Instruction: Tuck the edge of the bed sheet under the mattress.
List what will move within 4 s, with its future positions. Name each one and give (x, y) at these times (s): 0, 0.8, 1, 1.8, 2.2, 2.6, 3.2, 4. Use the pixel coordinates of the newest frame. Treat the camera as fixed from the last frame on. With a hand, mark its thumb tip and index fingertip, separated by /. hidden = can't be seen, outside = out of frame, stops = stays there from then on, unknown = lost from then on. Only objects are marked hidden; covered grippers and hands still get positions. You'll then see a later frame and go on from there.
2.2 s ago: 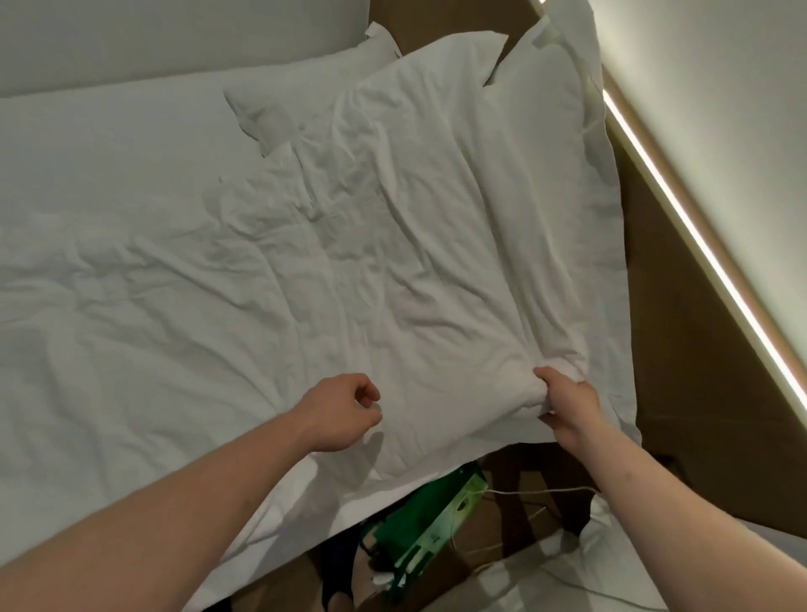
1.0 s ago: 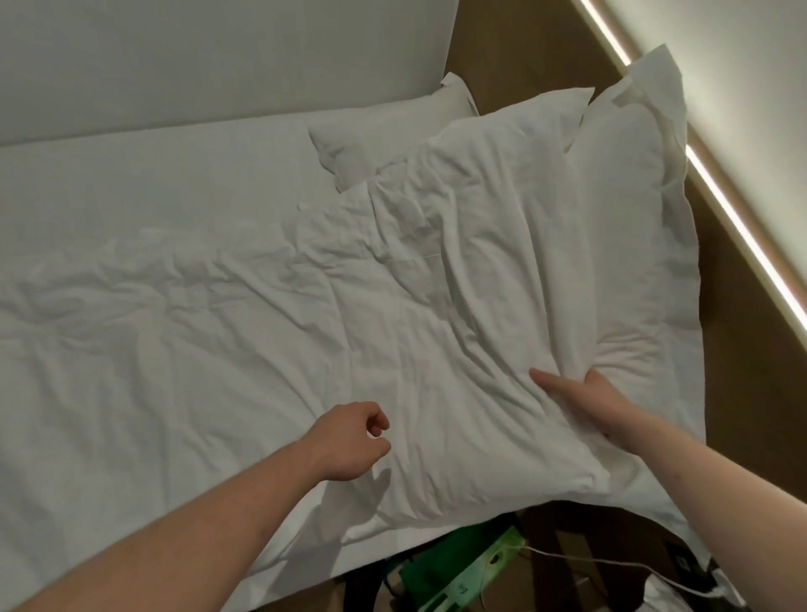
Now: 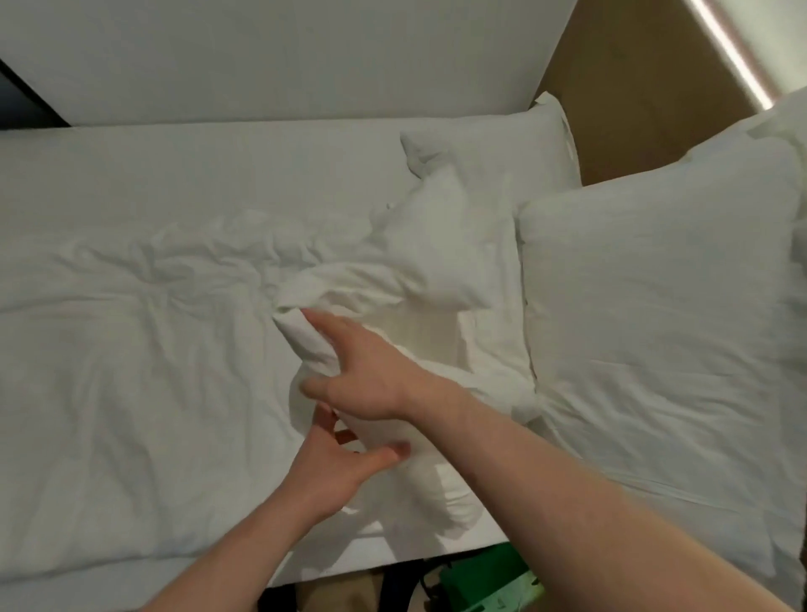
white duvet: (252, 385) (297, 363) (318, 360) (128, 398) (145, 390) (188, 372) (170, 370) (122, 391)
left hand: (404, 443)/(364, 395) (462, 375)/(462, 379) (453, 363)/(475, 348) (195, 537)/(198, 511) (210, 440)/(180, 421) (230, 381)/(221, 364) (199, 326)/(204, 328) (169, 431)/(167, 435)
right hand: (302, 383)/(300, 314) (553, 461)/(580, 464) (540, 437)/(526, 423) (280, 514)/(304, 470) (251, 433)/(307, 393) (305, 386)/(319, 348) (179, 413)/(198, 360) (235, 503)/(257, 440)

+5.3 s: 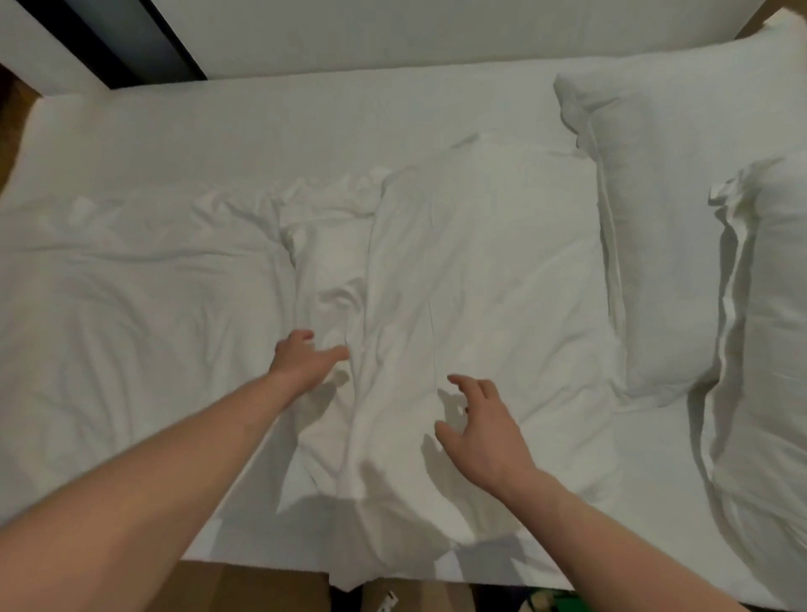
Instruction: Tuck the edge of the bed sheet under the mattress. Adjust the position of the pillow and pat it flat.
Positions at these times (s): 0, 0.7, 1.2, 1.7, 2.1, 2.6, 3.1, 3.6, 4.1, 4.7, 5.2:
white duvet: (309, 334) (332, 338) (341, 352) (348, 339) (357, 343) (342, 345) (320, 334) (314, 341) (290, 345) (172, 364) (172, 364)
left hand: (354, 351)/(312, 336) (414, 247)/(420, 247) (405, 296)/(371, 288) (399, 285)/(387, 280) (417, 230)/(409, 209) (401, 313)/(381, 323) (407, 417)/(414, 413) (423, 511)/(417, 493) (390, 531)/(368, 505) outside outside
right hand: (436, 421)/(448, 375) (394, 395)/(388, 385) (364, 415)/(390, 375) (397, 421)/(391, 379) (394, 431)/(380, 386) (352, 447)/(383, 395) (419, 515)/(432, 491) (459, 488)/(462, 509) (431, 538)/(452, 545) outside unknown

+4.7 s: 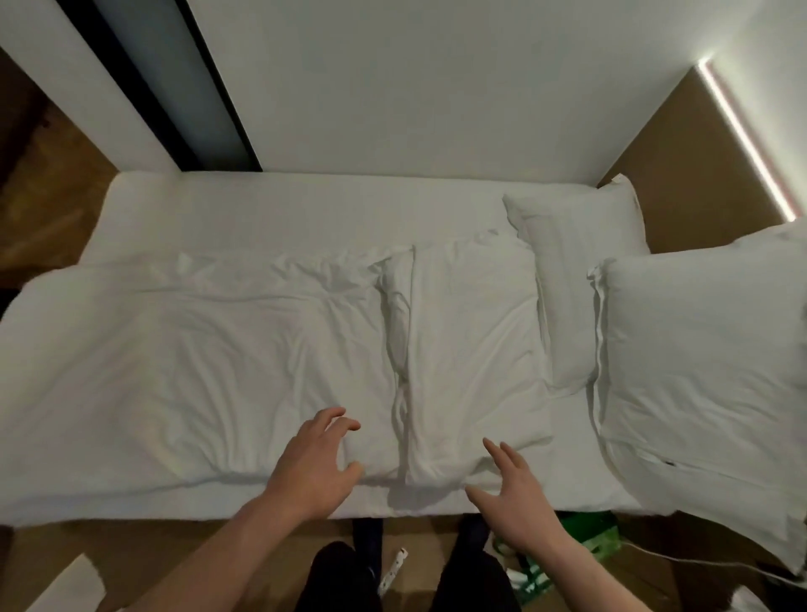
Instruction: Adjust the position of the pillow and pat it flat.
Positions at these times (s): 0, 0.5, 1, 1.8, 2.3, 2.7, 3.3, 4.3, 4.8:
white duvet: (271, 372) (271, 372) (271, 372) (271, 372) (271, 372) (271, 372) (271, 372) (177, 368) (169, 357)
left hand: (358, 457)/(361, 421) (302, 466)/(296, 416) (178, 501)/(171, 443) outside outside outside outside outside (33, 383)/(16, 357)
right hand: (468, 486)/(485, 435) (441, 484)/(458, 419) (358, 479)/(378, 409) (164, 525)/(211, 444) (79, 512)/(126, 435) (10, 476)/(54, 414) (73, 457)/(100, 420) (73, 458)/(105, 431) (138, 394)/(150, 385)

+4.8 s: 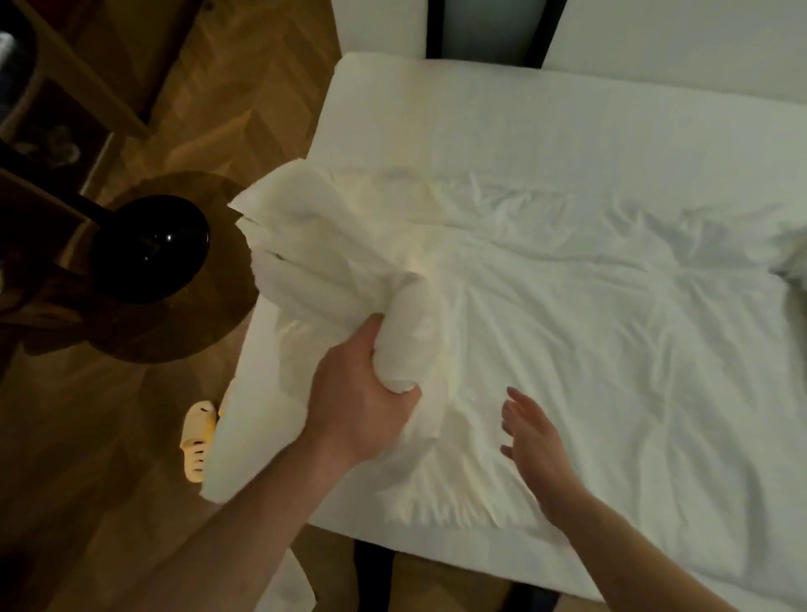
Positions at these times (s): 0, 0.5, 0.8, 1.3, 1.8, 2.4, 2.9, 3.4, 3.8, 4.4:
white duvet: (542, 347) (638, 365) (637, 369) (642, 365) (764, 354) (759, 383) (784, 395) outside (779, 399) (758, 390)
left hand: (431, 381)/(412, 326) (623, 572)/(608, 479) (452, 345)/(401, 344) (474, 297)/(424, 289) (771, 279)/(766, 245) (662, 475)/(637, 453) (739, 567)/(709, 494) outside outside (561, 504)/(546, 463)
right hand: (505, 405)/(505, 387) (678, 426)/(652, 429) (611, 424)/(630, 415) (592, 425)/(594, 411) (731, 438)/(733, 414) (693, 461)/(678, 458) (771, 509)/(742, 497) outside/(768, 537) (741, 565)/(736, 555) (767, 561)/(751, 591)

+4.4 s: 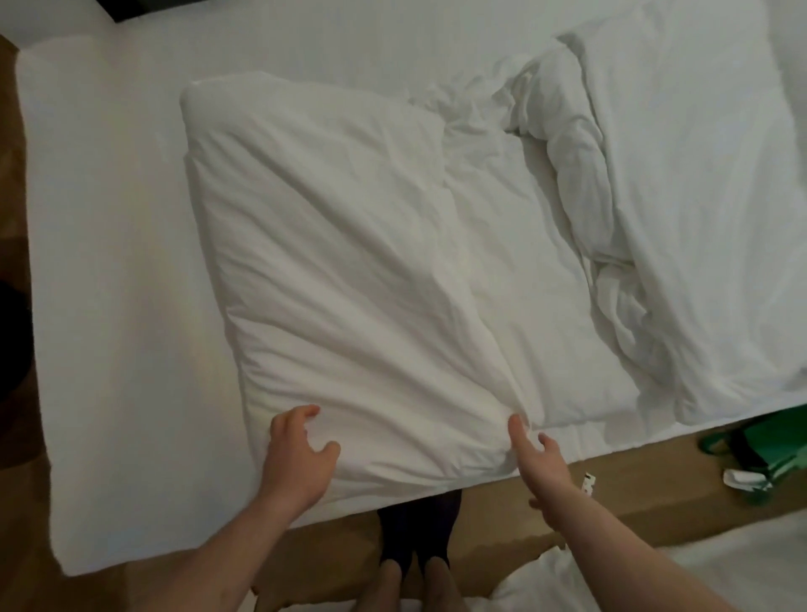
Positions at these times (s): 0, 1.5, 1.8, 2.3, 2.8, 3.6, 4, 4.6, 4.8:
white duvet: (492, 259) (494, 237) (495, 246) (504, 256) (503, 263) (488, 260) (474, 256) (501, 247) (501, 247)
left hand: (332, 444)/(318, 412) (446, 162)/(430, 173) (469, 244)/(449, 211) (434, 313)/(426, 256) (441, 412)/(426, 360) (425, 263)/(412, 201) (433, 254)/(413, 204) (439, 336)/(432, 289) (529, 309)/(516, 270)
right hand: (513, 411)/(532, 434) (472, 272)/(468, 282) (491, 305)/(505, 305) (481, 345)/(481, 369) (499, 405)/(518, 379) (424, 343)/(445, 284) (417, 339)/(440, 298) (499, 381)/(505, 341) (635, 312)/(653, 279)

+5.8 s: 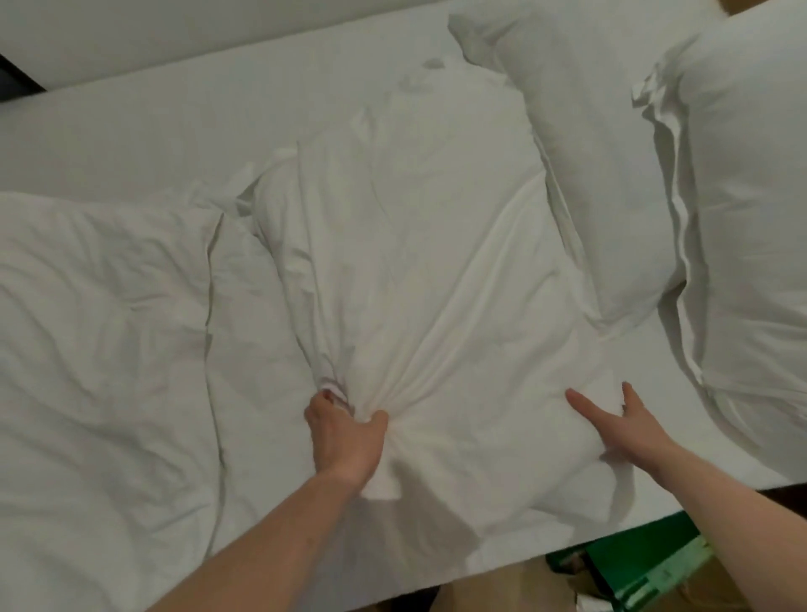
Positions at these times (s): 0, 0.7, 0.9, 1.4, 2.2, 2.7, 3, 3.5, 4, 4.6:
white duvet: (290, 353) (263, 381) (242, 387) outside outside outside outside outside outside outside
left hand: (384, 418)/(342, 397) (482, 583)/(508, 534) (402, 505)/(416, 492) (45, 501)/(73, 453) outside outside outside outside outside outside
right hand: (567, 392)/(619, 382) (546, 420)/(567, 391) (520, 416)/(544, 367) outside outside outside outside outside outside outside/(6, 401)

